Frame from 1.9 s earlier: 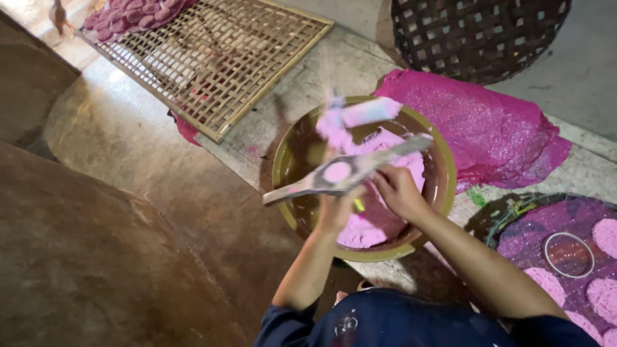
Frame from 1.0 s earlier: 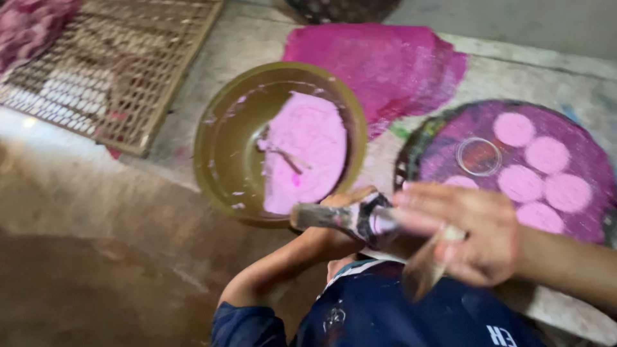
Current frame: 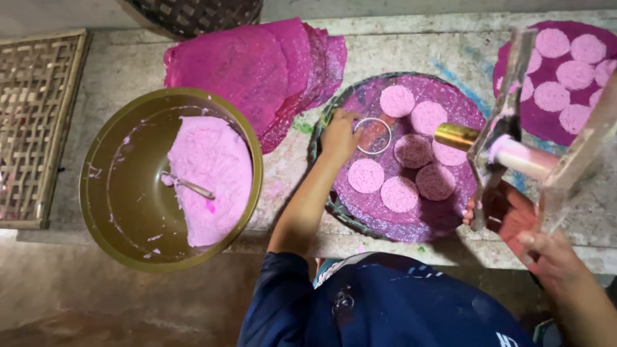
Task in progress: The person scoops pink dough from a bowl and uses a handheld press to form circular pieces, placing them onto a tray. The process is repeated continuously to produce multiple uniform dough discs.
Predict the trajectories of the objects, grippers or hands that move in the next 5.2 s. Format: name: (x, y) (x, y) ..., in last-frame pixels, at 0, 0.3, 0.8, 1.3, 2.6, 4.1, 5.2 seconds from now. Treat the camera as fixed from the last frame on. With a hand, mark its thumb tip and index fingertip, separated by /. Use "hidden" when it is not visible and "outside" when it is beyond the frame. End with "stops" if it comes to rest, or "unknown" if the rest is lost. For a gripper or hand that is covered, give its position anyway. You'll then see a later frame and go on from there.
wooden hand press with brass barrel: (511, 152) (509, 148) (406, 191) (421, 124) (396, 123) (530, 158) (528, 159)
white ring mold: (372, 136) (376, 138) (375, 137) (374, 135) (374, 135) (387, 139) (380, 132)
left hand: (360, 130)/(357, 117) (366, 131)/(364, 123) (336, 137)/(370, 103) (345, 78)/(353, 59) (336, 69)/(347, 67) (399, 148)/(398, 142) (383, 159)/(366, 110)
right hand: (516, 241)/(499, 190) (511, 229)/(497, 184) (463, 214)/(439, 227) (467, 135)/(473, 159) (429, 137)/(421, 166) (550, 208)/(512, 188) (551, 214)/(517, 185)

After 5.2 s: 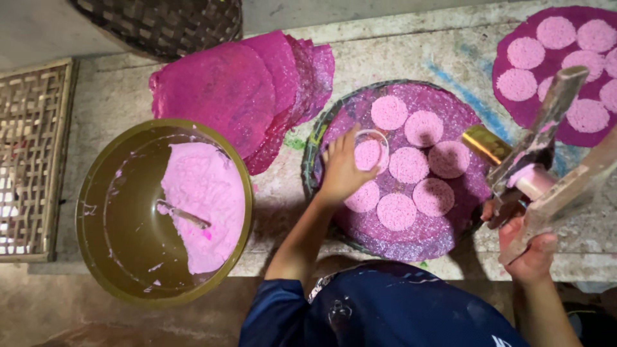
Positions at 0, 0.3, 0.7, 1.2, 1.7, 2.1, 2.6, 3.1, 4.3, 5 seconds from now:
wooden hand press with brass barrel: (528, 173) (527, 175) (530, 175) (374, 168) (343, 147) (351, 147) (335, 150) (342, 146) (498, 161) (322, 305)
white ring mold: (369, 149) (350, 122) (337, 173) (337, 173) (337, 173) (337, 173) (337, 173) (337, 173) (360, 212) (376, 238)
round dark woven tray: (397, 171) (397, 171) (401, 168) (415, 162) stops
round magenta mesh sheet with dough discs: (403, 172) (403, 172) (407, 167) (418, 156) stops
left hand: (378, 171)/(355, 123) (361, 142)/(337, 95) (314, 141)/(315, 127) (282, 153)/(315, 118) (252, 126)/(274, 125) (273, 126)/(288, 129) (258, 122)/(276, 127) (269, 112)/(285, 119) (366, 233)/(349, 181) (338, 283)/(355, 263)
right hand: (555, 236)/(519, 200) (560, 239)/(522, 203) (558, 239)/(508, 206) (426, 184)/(414, 192) (372, 149)/(393, 172) (375, 151)/(396, 163) (365, 158)/(374, 162) (370, 148)/(383, 159) (519, 215)/(488, 203) (379, 327)/(365, 272)

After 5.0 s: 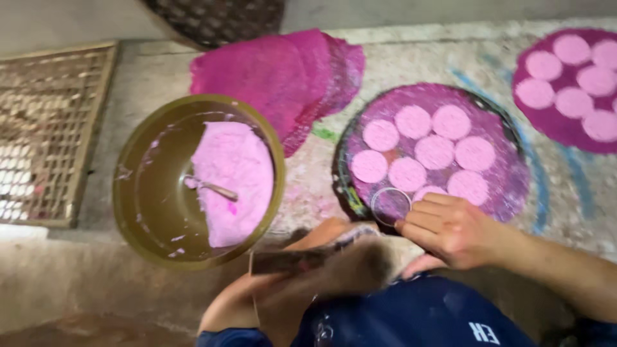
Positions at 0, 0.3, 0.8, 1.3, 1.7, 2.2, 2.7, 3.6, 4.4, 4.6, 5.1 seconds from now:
wooden hand press with brass barrel: (347, 262) (324, 324) (224, 272) (143, 261) (146, 265) (154, 246) (218, 211) (188, 200) (204, 218) (192, 217) (162, 213)
long flat dough spatula: (212, 188) (212, 188) (216, 190) (221, 193) (236, 224) (261, 210) (253, 194) (261, 197) (241, 195) (249, 188) (249, 209)
left hand: (360, 252)/(381, 230) (311, 291)/(332, 272) (192, 315)/(214, 293) (162, 258)/(144, 252) (165, 254)/(150, 253) (169, 240)/(150, 234) (226, 220)/(220, 206) (192, 200)/(169, 192) (218, 217)/(202, 201) (201, 223)/(186, 208) (181, 219)/(165, 207)
right hand: (406, 278)/(397, 224) (349, 334)/(358, 305) (280, 171)/(253, 201) (221, 201)/(225, 196) (241, 229)/(242, 223) (270, 208)/(268, 204) (251, 208)/(248, 202) (266, 206)/(260, 195) (216, 228)/(207, 220) (240, 211)/(237, 201) (251, 214)/(238, 207)

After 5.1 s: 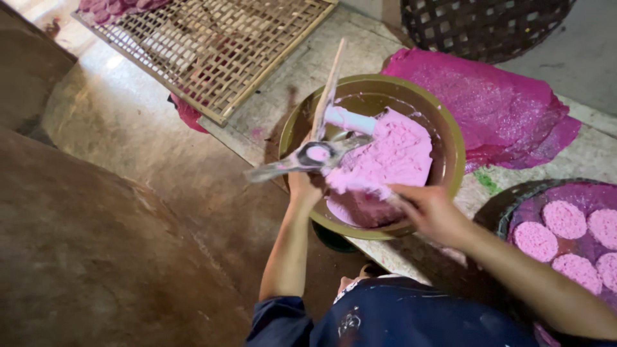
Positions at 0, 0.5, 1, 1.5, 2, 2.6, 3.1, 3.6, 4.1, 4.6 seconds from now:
wooden hand press with brass barrel: (318, 149) (331, 159) (419, 202) (491, 258) (568, 261) (519, 250) (529, 241) (519, 248) (526, 242) outside
white ring mold: (535, 298) (535, 298) (535, 298) (535, 298) (535, 298) (535, 298) (535, 298) (535, 298) (535, 298) (506, 252)
long flat dough spatula: (388, 195) (415, 164) (349, 162) stops
left hand: (329, 164)/(323, 146) (326, 186)/(329, 172) (398, 242)/(410, 219) (506, 274)/(524, 250) (545, 201)/(609, 173) (457, 158)/(472, 174) (474, 155)/(485, 170) (468, 161)/(482, 176) (480, 152)/(492, 170) (489, 278)/(481, 217)
right hand: (401, 200)/(391, 188) (422, 175)/(412, 162) (495, 160)/(472, 106) (537, 287)/(561, 256) outside/(576, 329) (560, 271)/(536, 299) (560, 266)/(554, 288) (553, 272)/(542, 302) (546, 266)/(542, 288) outside/(604, 292)

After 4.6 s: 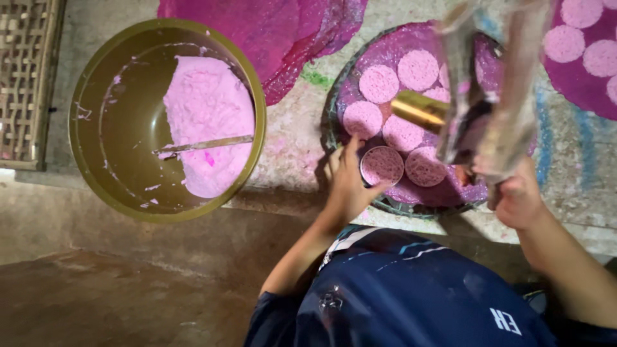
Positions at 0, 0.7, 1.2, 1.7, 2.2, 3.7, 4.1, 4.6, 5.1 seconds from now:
wooden hand press with brass barrel: (477, 111) (439, 56) (280, 57) (297, 70) stops
white ring mold: (382, 167) (347, 177) (314, 197) (327, 202) stops
round magenta mesh sheet with dough discs: (434, 114) (434, 114) (434, 114) (462, 130) (457, 124) (572, 124) (592, 138) (606, 119) (606, 119)
left hand: (389, 187)/(354, 134) (359, 205)/(326, 162) (328, 213)/(297, 178) (376, 139)/(378, 120) (382, 98)/(377, 86) (599, 78)/outside (616, 71)/outside (347, 172)/(341, 157) (312, 200)/(306, 197)
right hand: (514, 183)/(472, 157) (443, 109)/(430, 114) (298, 88)/(303, 59) (554, 145)/(573, 137) (566, 146)/(587, 123) outside outside (563, 166)/(568, 151) (329, 125)/(327, 84)

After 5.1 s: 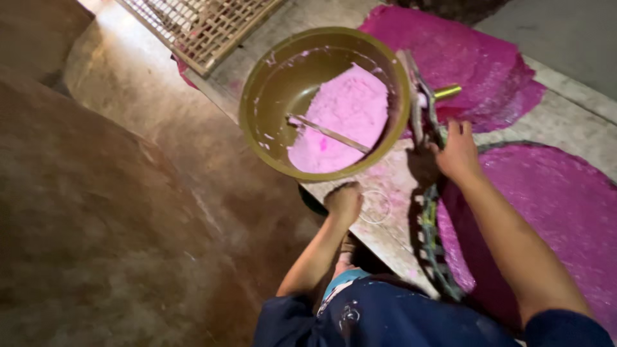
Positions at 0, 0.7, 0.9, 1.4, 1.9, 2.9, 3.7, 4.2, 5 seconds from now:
wooden hand press with brass barrel: (422, 99) (498, 60) (564, 104) (518, 192) (515, 181) (511, 195) (378, 234) (303, 165) (258, 117)
white ring mold: (372, 205) (447, 188) (474, 182) (486, 194) (498, 205) stops
long flat dough spatula: (330, 134) (330, 134) (330, 134) (330, 134) (330, 134) (330, 134) (330, 134) (330, 134) (324, 122)
left hand: (362, 198)/(359, 193) (429, 180)/(426, 177) (458, 174)/(455, 172) (484, 112)/(513, 108) (459, 103)/(474, 121) (471, 120)/(475, 137) (364, 224)/(393, 222) (275, 179)/(287, 164) (269, 116)/(260, 105)
right hand: (428, 142)/(451, 110) (491, 96)/(490, 100) (567, 152)/(546, 147) (558, 232)/(526, 252) (550, 201)/(543, 237) (545, 214)/(538, 242) (428, 226)/(432, 210) (376, 162)/(375, 128) (322, 131)/(337, 125)

